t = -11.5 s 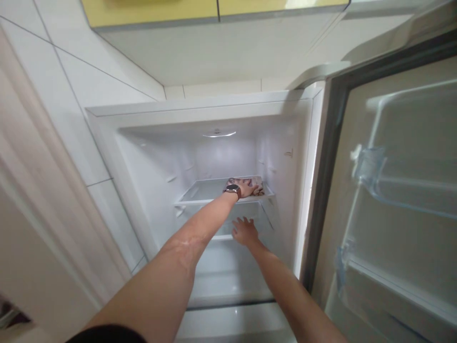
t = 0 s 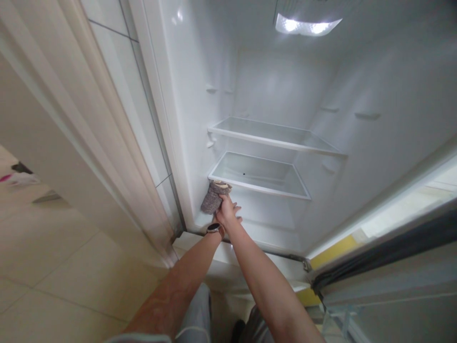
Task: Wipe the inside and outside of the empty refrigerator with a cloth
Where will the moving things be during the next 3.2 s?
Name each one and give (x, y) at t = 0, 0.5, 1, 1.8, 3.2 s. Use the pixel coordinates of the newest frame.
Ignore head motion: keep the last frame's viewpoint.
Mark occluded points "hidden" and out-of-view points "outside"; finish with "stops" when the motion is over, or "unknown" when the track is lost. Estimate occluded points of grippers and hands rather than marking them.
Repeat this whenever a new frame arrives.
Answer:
brown patterned cloth: hidden (234, 195) (251, 201) (281, 211) (256, 214)

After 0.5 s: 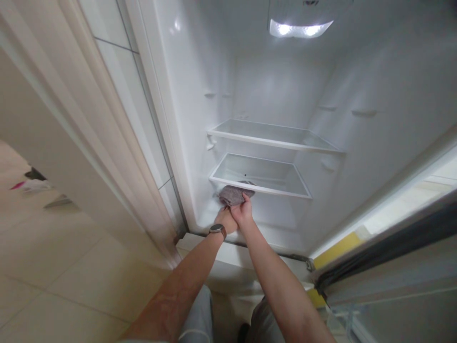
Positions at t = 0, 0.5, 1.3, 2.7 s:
brown patterned cloth: (235, 195) (252, 201) (283, 210) (258, 214)

